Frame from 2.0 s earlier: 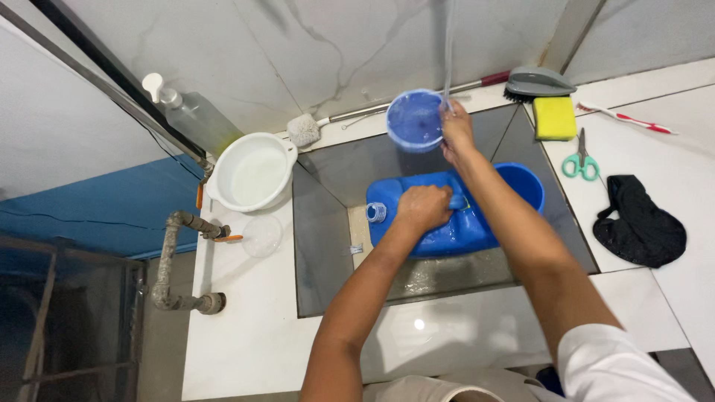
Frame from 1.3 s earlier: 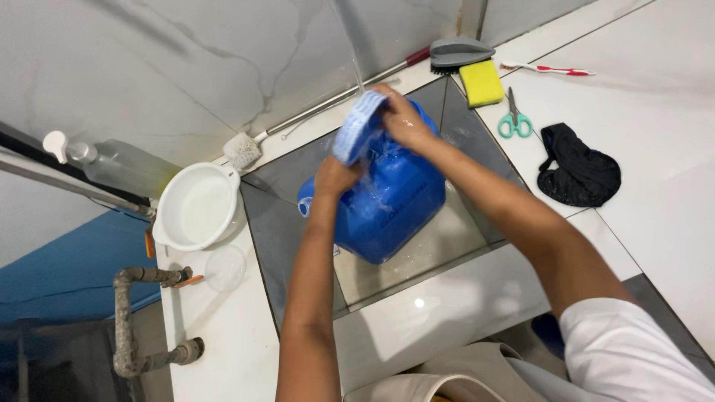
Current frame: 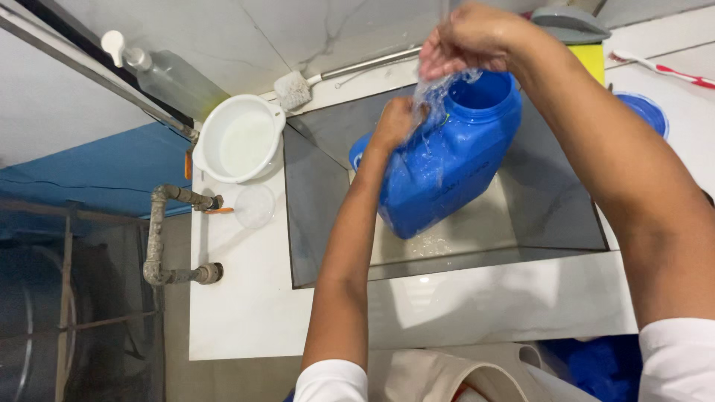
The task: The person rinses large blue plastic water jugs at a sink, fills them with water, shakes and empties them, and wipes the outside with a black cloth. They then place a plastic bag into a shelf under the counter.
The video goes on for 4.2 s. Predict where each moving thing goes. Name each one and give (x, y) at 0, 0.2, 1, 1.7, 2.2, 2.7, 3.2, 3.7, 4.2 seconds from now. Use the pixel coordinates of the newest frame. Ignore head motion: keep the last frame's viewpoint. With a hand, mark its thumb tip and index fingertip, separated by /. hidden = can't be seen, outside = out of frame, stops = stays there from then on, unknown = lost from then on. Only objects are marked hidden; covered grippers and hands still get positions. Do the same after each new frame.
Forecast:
blue plastic water jug with black lettering: (441, 156) (447, 156) (474, 204) (476, 178) (484, 176) (483, 172) (461, 182) (392, 189) (340, 185)
left hand: (432, 108)/(426, 107) (442, 111)/(430, 111) (481, 238)/(466, 230) (470, 248)/(462, 256) (483, 244)/(479, 253) (480, 241)/(476, 252) (468, 225)/(447, 216) (387, 218)/(359, 214) (309, 259)/(266, 253)
right hand: (434, 45)/(422, 59) (435, 44)/(426, 55) (488, 194)/(476, 204) (447, 210)/(439, 195) (459, 204)/(448, 193) (464, 202)/(451, 193) (460, 193)/(445, 189) (452, 45)/(448, 55) (425, 90)/(419, 74)

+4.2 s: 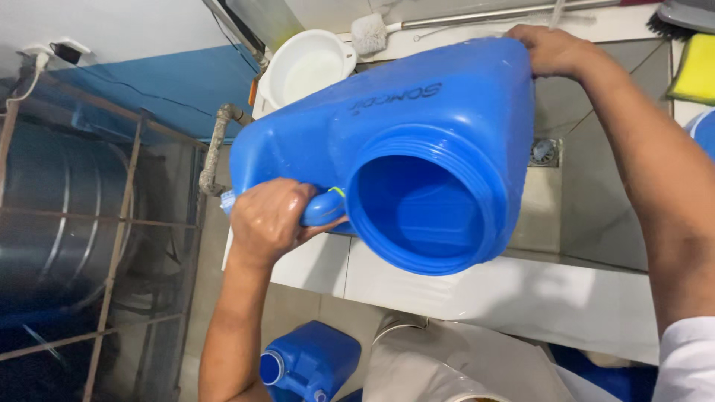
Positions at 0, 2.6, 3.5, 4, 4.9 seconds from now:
blue plastic water jug with black lettering: (391, 145) (515, 144) (480, 53) (492, 66) (550, 99)
orange valve lever: (275, 143) (275, 143) (275, 143) (273, 135) (246, 128)
left hand: (347, 208)/(309, 191) (522, 88)/(508, 96) (260, 137)/(261, 137) (267, 107)/(274, 109) (236, 118)/(232, 126)
right hand: (506, 64)/(505, 44) (530, 79)/(546, 33) outside (518, 96)/(500, 99) (509, 112)/(495, 112)

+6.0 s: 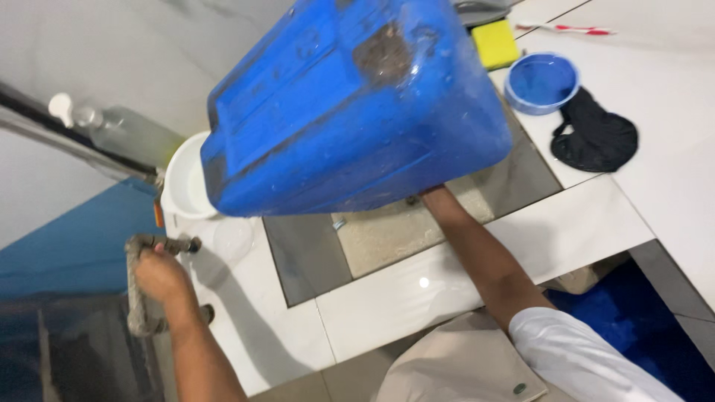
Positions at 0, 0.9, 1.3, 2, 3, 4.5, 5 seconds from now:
blue plastic water jug with black lettering: (357, 112) (306, 79) (362, 98) (397, 187) (389, 194) (473, 208) (473, 208)
round blue jug lid: (542, 83) (542, 83) (542, 83) (542, 83) (472, 79) (525, 164) (525, 164)
orange valve lever: (162, 249) (198, 247) (198, 247) (198, 247) (198, 247) hidden hidden
left hand: (161, 240)/(157, 252) (248, 153)/(267, 137) (185, 185)/(194, 159) (377, 185)/(367, 172) (387, 186)/(371, 178) outside outside
right hand: (388, 132)/(379, 132) (390, 118)/(380, 113) (473, 90)/(467, 79) (465, 115)/(478, 91) (491, 33)/(482, 39) outside outside

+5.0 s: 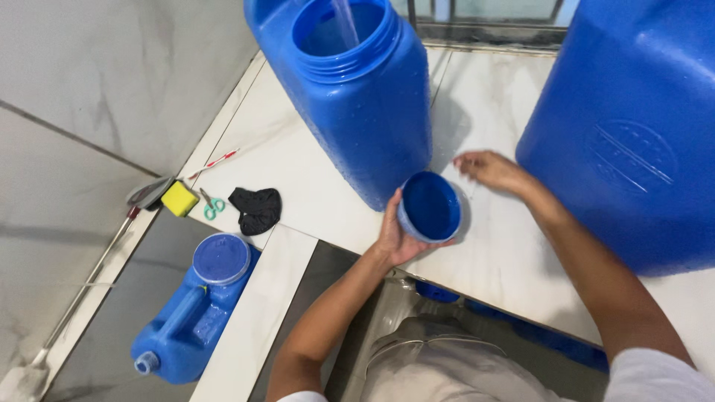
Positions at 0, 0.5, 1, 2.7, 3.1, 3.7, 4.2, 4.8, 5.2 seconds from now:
round blue jug lid with green lettering: (430, 208) (322, 236) (236, 45) hidden (251, 37) (319, 184) (322, 199) (332, 203) (332, 203)
blue plastic water jug with red spigot: (357, 95) (357, 95) (357, 95) (357, 95) (365, 103) (380, 135) stops
left hand: (396, 189)/(442, 191) (324, 233)/(312, 225) (223, 67)/(235, 36) unknown
right hand: (454, 167)/(451, 166) (405, 82)/(399, 66) (405, 79)/(401, 62) (402, 95)/(397, 67) (428, 89)/(433, 60) (610, 259)/(603, 250) (707, 130)/(687, 137) (618, 85)/(614, 81) unknown

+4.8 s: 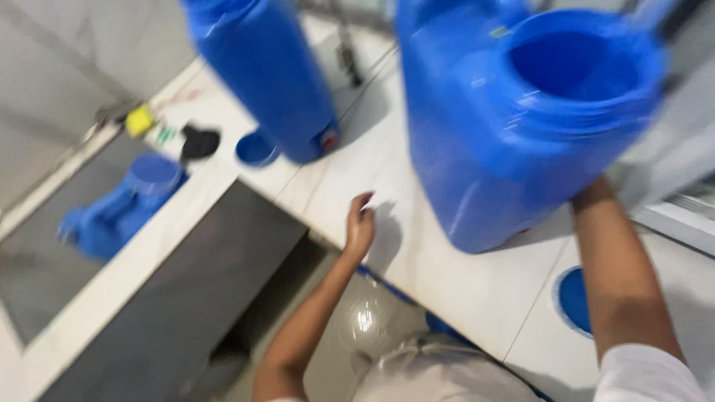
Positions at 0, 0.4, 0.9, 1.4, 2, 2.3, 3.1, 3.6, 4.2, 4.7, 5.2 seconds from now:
round blue jug lid with green lettering: (257, 148) (257, 148) (257, 148) (257, 148) (257, 148) (257, 148) (257, 148) (257, 148) (266, 148) (272, 151) (231, 136)
black cloth: (200, 142) (200, 142) (200, 142) (177, 117) (130, 197) (141, 203) (234, 156) (445, 276) (399, 199) (379, 197) (321, 189)
left hand: (371, 207)/(372, 189) (311, 184)/(312, 171) (183, 165)/(186, 158) (166, 147)/(165, 139) (166, 191)/(168, 190) (179, 196)/(183, 201) (268, 151)/(272, 146) (457, 271)/(456, 262) (290, 157)/(275, 144) (287, 157)/(284, 147) (248, 148)/(251, 140)

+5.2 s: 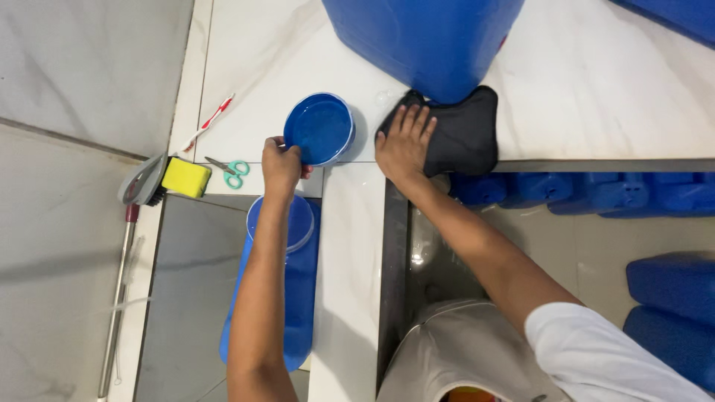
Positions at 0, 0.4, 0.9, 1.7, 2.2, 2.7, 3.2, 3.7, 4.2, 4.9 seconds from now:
round blue jug lid with green lettering: (320, 130) (273, 171) (285, 151) (376, 118) (566, 82) (661, 53) stops
black cloth: (445, 134) (367, 118) (292, 130) stops
left hand: (296, 149)/(289, 140) (255, 197)/(252, 185) (269, 172)/(274, 161) (294, 151)/(319, 121) (480, 146)/(455, 103) outside (663, 130)/(656, 109) outside outside outside
right hand: (383, 130)/(409, 102) (310, 108)/(328, 77) (330, 91)/(311, 104) (453, 107)/(439, 108) outside outside outside outside outside outside

